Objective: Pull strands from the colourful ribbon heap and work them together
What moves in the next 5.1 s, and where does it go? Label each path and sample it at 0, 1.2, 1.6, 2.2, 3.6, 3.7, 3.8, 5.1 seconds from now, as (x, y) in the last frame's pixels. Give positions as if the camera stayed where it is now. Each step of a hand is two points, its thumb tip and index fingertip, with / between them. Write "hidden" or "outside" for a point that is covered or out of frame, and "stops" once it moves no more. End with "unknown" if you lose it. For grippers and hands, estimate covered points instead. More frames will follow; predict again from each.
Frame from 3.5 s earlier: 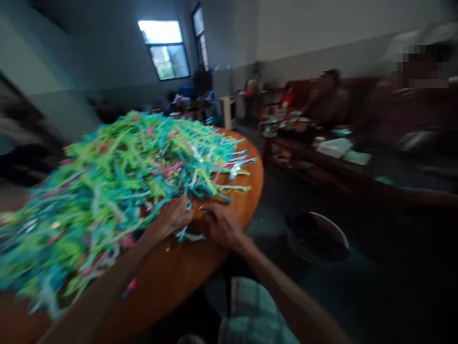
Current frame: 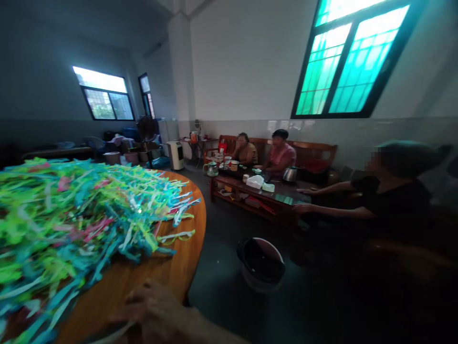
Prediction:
blue and white plastic strand: hidden hidden hidden (85, 328) (123, 325) (123, 326) (123, 325) outside

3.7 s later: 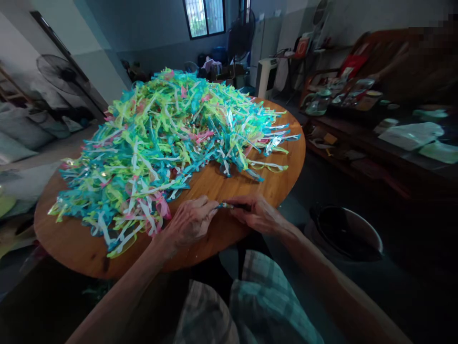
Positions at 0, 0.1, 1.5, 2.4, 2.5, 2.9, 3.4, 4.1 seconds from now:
blue and white plastic strand: (220, 205) (221, 205) (211, 221) hidden hidden hidden hidden hidden
left hand: (212, 210)/(218, 210) (212, 210)/(217, 212) (203, 221)/(202, 232) unknown
right hand: (230, 212)/(220, 209) (230, 210)/(221, 207) (221, 225)/(212, 227) (202, 175)/(190, 163) (201, 178)/(191, 169) (211, 195)/(204, 191) (217, 204)/(211, 199) (221, 204)/(210, 198)

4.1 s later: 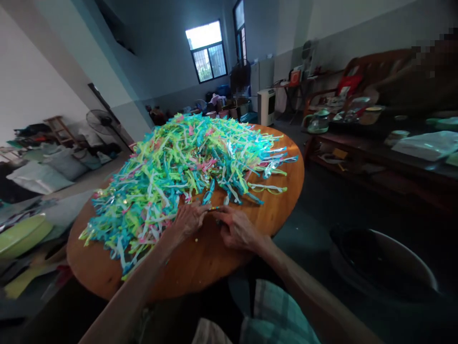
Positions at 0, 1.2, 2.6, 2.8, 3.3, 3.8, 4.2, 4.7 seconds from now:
blue and white plastic strand: (213, 209) (205, 238) (219, 226) (219, 227) (219, 230) (220, 230) (221, 232) (220, 236)
left hand: (203, 212)/(210, 208) (195, 247)/(196, 252) (215, 231)/(220, 235) (216, 232)/(221, 236) (215, 233)/(215, 242) (215, 234)/(214, 245) stops
right hand: (224, 230)/(214, 223) (211, 219)/(210, 218) (223, 223)/(222, 225) (223, 225)/(222, 225) (222, 227)/(222, 229) (225, 228)/(222, 230) (226, 231)/(221, 230) (229, 238)/(222, 237)

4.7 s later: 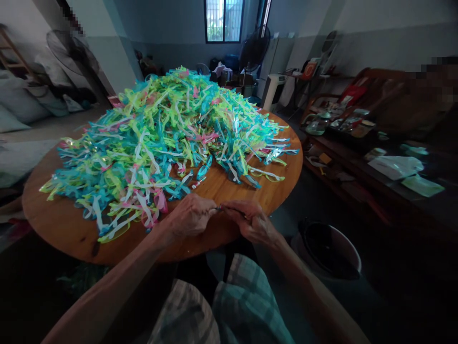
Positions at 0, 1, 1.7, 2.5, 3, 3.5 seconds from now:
blue and white plastic strand: (204, 169) (204, 169) (212, 159) (215, 197) (214, 200) (215, 204)
left hand: (212, 210)/(208, 220) (76, 226)/(79, 214) (211, 163)/(210, 163) (210, 199)/(213, 201) unknown
right hand: (227, 212)/(219, 211) (205, 199)/(201, 200) (225, 201)/(218, 199) (224, 201)/(218, 196) (223, 204)/(217, 198) (225, 208)/(216, 205)

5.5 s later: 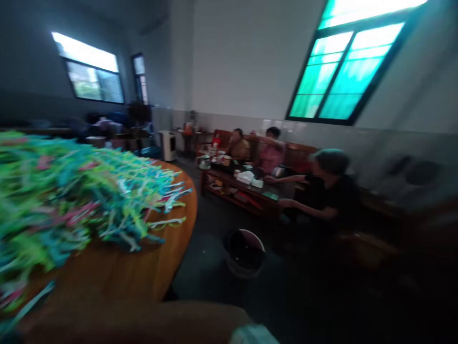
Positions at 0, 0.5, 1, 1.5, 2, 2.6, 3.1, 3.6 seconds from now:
blue and white plastic strand: hidden hidden (65, 310) (21, 316) (28, 307) (54, 340) (81, 324) (84, 319)

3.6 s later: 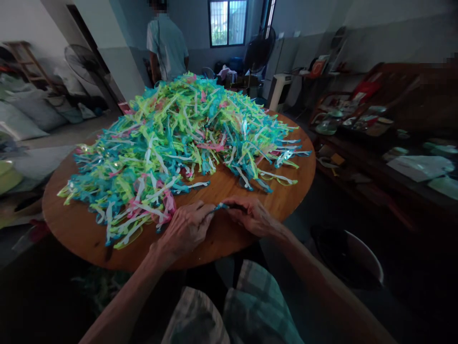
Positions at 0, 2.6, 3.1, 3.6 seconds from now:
blue and white plastic strand: (219, 207) hidden hidden (228, 195)

